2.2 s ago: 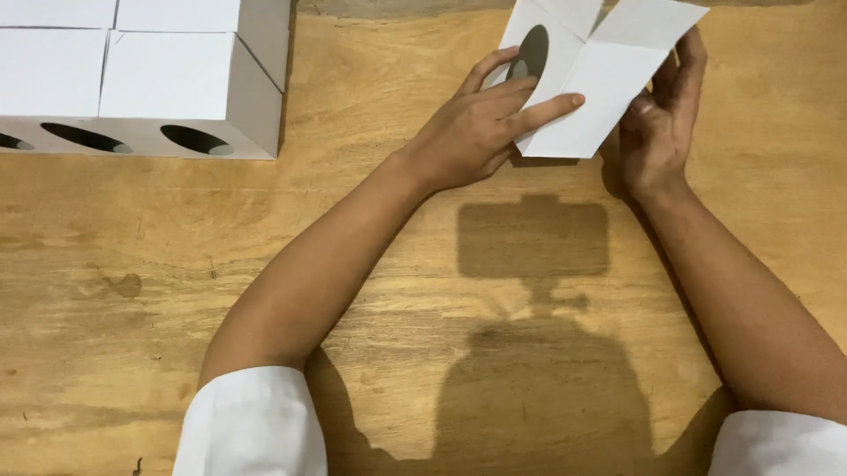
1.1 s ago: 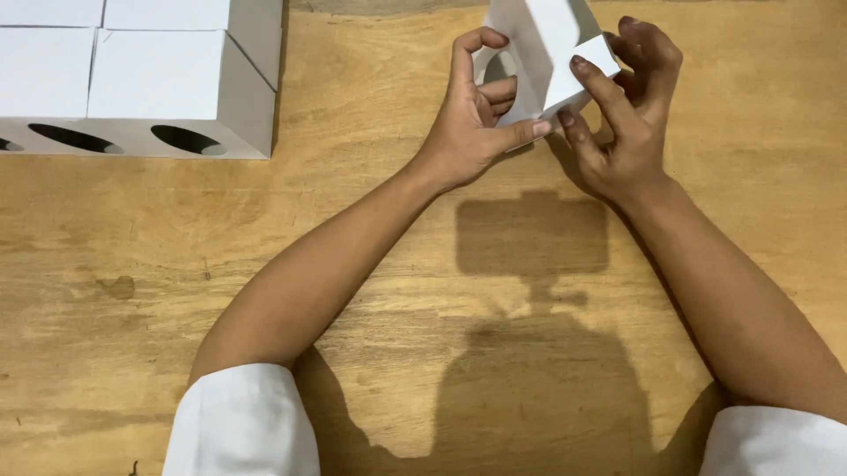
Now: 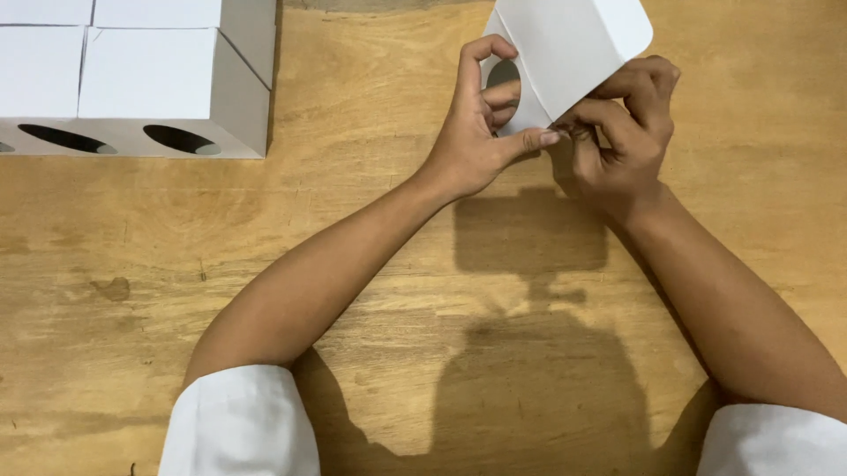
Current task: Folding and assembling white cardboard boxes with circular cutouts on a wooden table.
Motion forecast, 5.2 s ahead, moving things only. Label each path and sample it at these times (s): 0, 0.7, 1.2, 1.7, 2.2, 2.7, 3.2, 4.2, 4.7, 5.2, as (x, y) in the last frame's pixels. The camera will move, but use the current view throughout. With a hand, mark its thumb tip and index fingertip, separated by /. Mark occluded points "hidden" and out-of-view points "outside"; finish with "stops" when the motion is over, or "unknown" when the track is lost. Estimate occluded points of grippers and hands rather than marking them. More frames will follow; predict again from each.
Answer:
white cardboard box with oval cutout: (549, 69) (541, 68) (543, 70) (551, 90) (527, 90) (533, 98) (544, 90) (528, 87) (523, 75) (526, 77)
left hand: (559, 135)/(513, 66) (555, 127)/(509, 61) (556, 128)/(510, 61) (519, 90)/(504, 42) (437, 6)/(499, 50) outside/(462, 54) (517, 123)/(513, 76) (563, 134)/(562, 103) (546, 122)/(540, 80) (560, 151)/(552, 92)
right hand: (577, 103)/(567, 118) (612, 79)/(600, 88) (624, 74)/(612, 83) (632, 94)/(629, 61) (584, 147)/(600, 56) (564, 145)/(603, 79) (541, 151)/(613, 72) (540, 142)/(579, 75) (575, 98)/(570, 87) (576, 111)/(561, 123)

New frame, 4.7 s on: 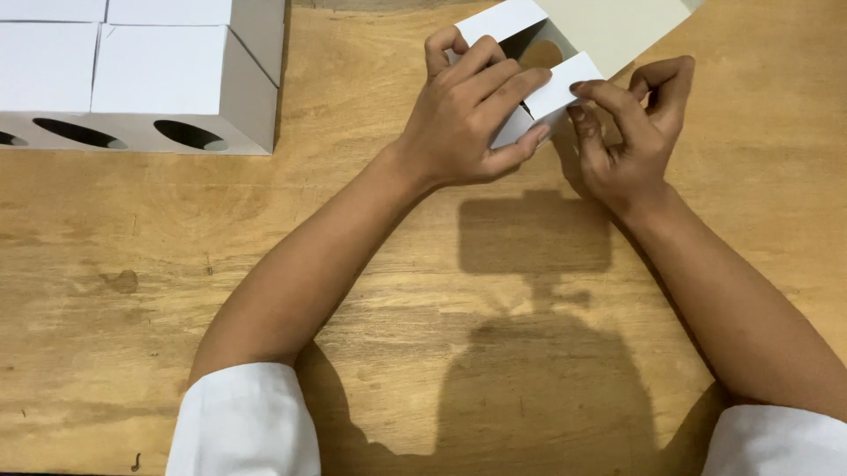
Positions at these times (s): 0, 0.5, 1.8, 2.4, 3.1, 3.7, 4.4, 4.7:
white cardboard box with oval cutout: (529, 73) (533, 75) (524, 74) (538, 75) (541, 84) (542, 105) (543, 88) (546, 80)
left hand: (552, 120)/(546, 78) (565, 149)/(559, 90) (554, 129)/(546, 94) (555, 137)/(556, 88) (486, 61)/(499, 32) (457, 63)/(504, 4) (533, 114)/(527, 36) (544, 112)/(532, 39)
right hand: (581, 97)/(576, 85) (582, 110)/(566, 121) (614, 80)/(588, 90) (608, 88)/(645, 61) (606, 91)/(660, 47) (628, 104)/(618, 72) (565, 142)/(627, 72) (573, 103)/(551, 107)

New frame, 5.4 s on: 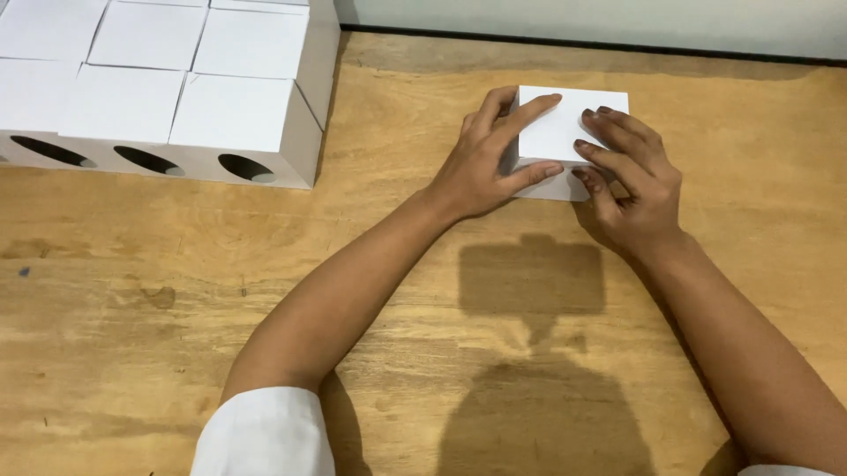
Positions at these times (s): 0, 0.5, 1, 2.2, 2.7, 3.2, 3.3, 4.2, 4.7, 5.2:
white cardboard box with oval cutout: (569, 139) (568, 137) (575, 153) (562, 155) (560, 145) (565, 145) (563, 140) (585, 133) (578, 133) (583, 129)
left hand: (556, 169)/(555, 101) (557, 167)/(555, 98) (561, 212)/(566, 127) (563, 177)/(566, 174) (552, 171)/(561, 161) (554, 173)/(564, 164) (553, 172)/(563, 164) (567, 198)/(579, 124) (575, 193)/(585, 150) (579, 173)/(593, 147)
right hand: (581, 160)/(579, 147) (576, 164)/(577, 145) (611, 159)/(634, 110) (584, 176)/(606, 149) (580, 173)/(585, 162) (578, 171)/(586, 148) (578, 171)/(583, 157) (596, 179)/(611, 141) (597, 161)/(590, 161) (596, 159)/(596, 156)

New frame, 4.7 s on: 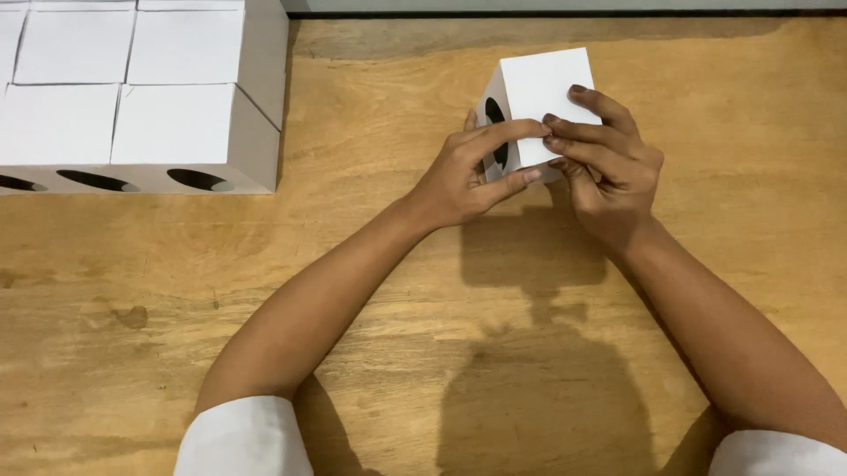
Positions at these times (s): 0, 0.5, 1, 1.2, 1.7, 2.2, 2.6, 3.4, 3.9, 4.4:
white cardboard box with oval cutout: (536, 115) (541, 111) (532, 94) (549, 96) (543, 114) (538, 114) (532, 114) stops
left hand: (538, 177)/(545, 132) (540, 157)/(550, 130) (496, 119)/(491, 98) (514, 141)/(492, 126) (509, 143)/(521, 110) (517, 150)/(525, 135) (520, 150)/(525, 142) (519, 171)/(518, 115) (515, 154)/(514, 115) (516, 150)/(511, 113)
right hand: (558, 142)/(549, 144) (557, 141)/(555, 139) (563, 152)/(577, 112) (574, 149)/(579, 118) (563, 141)/(565, 133) (557, 143)/(556, 137) (558, 136)/(558, 144) (540, 166)/(536, 156) (542, 148)/(547, 133) (552, 147)/(573, 103)

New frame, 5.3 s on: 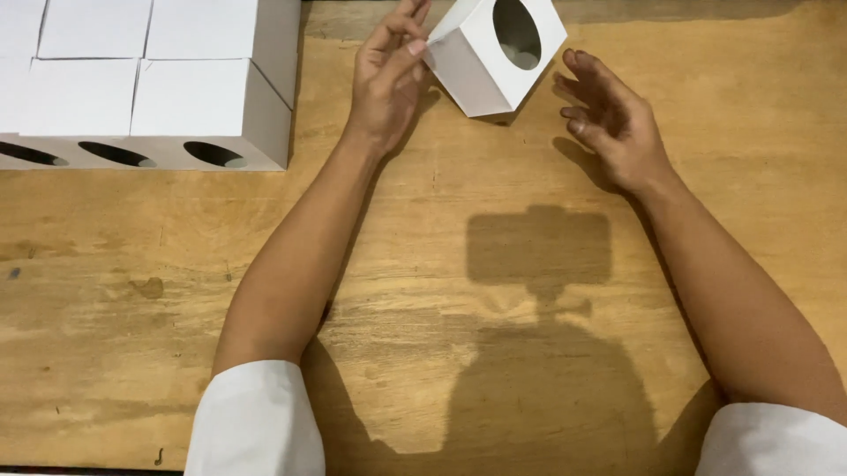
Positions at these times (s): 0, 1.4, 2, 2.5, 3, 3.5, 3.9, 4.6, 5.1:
white cardboard box with oval cutout: (495, 50) (524, 77) (501, 88) (209, 54) (58, 34) outside outside outside outside
left hand: (427, 49)/(421, 43) (494, 126)/(508, 94) (491, 99)/(497, 77) (81, 74)/(67, 70) (94, 121)/(87, 129) (98, 112)/(80, 124) (101, 106)/(74, 94) (51, 106)/(15, 76) (64, 113)/(26, 86)
right hand: (573, 119)/(578, 57) (538, 133)/(567, 68) (528, 148)/(547, 90) (291, 115)/(306, 47) (164, 76)/(169, 57) (192, 73)/(141, 24) (161, 68)/(125, 53) (8, 65)/outside outside

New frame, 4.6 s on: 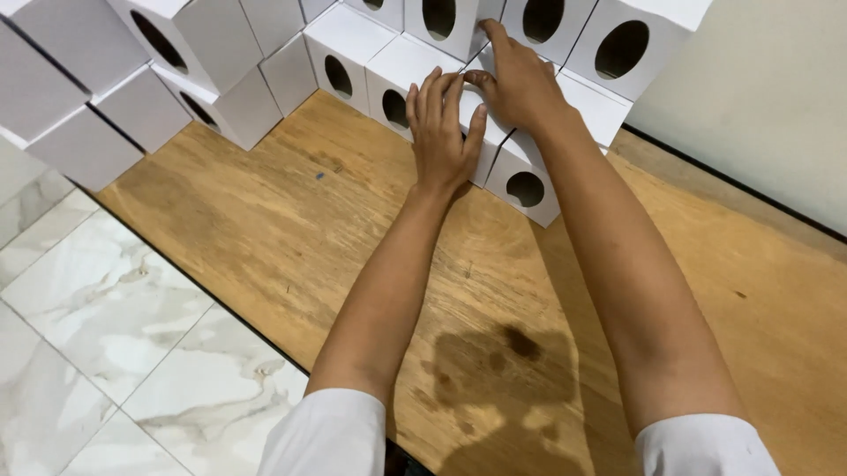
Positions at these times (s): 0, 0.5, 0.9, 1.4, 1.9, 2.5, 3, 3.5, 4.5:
white cardboard box with oval cutout: (447, 21) (431, 15) (456, 4) (466, 6) (455, 36) (455, 36) hidden hidden hidden
white cardboard box with oval cutout: (540, 175) (540, 175) (540, 175) (540, 175) (540, 175) (540, 175) (540, 175) (561, 176) (633, 190)
left hand: (477, 109)/(463, 80) (468, 114)/(460, 88) (473, 120)/(460, 95) (474, 118)/(459, 98) (480, 116)/(469, 85) (556, 157)/(531, 133) (555, 166)/(540, 135) (572, 215)/(590, 196) (752, 386)/(773, 386)
right hand: (468, 73)/(479, 30) (416, 42)/(423, 35) (375, 45)/(360, 33) (391, 39)/(385, 25) (447, 71)/(444, 79) outside outside outside outside

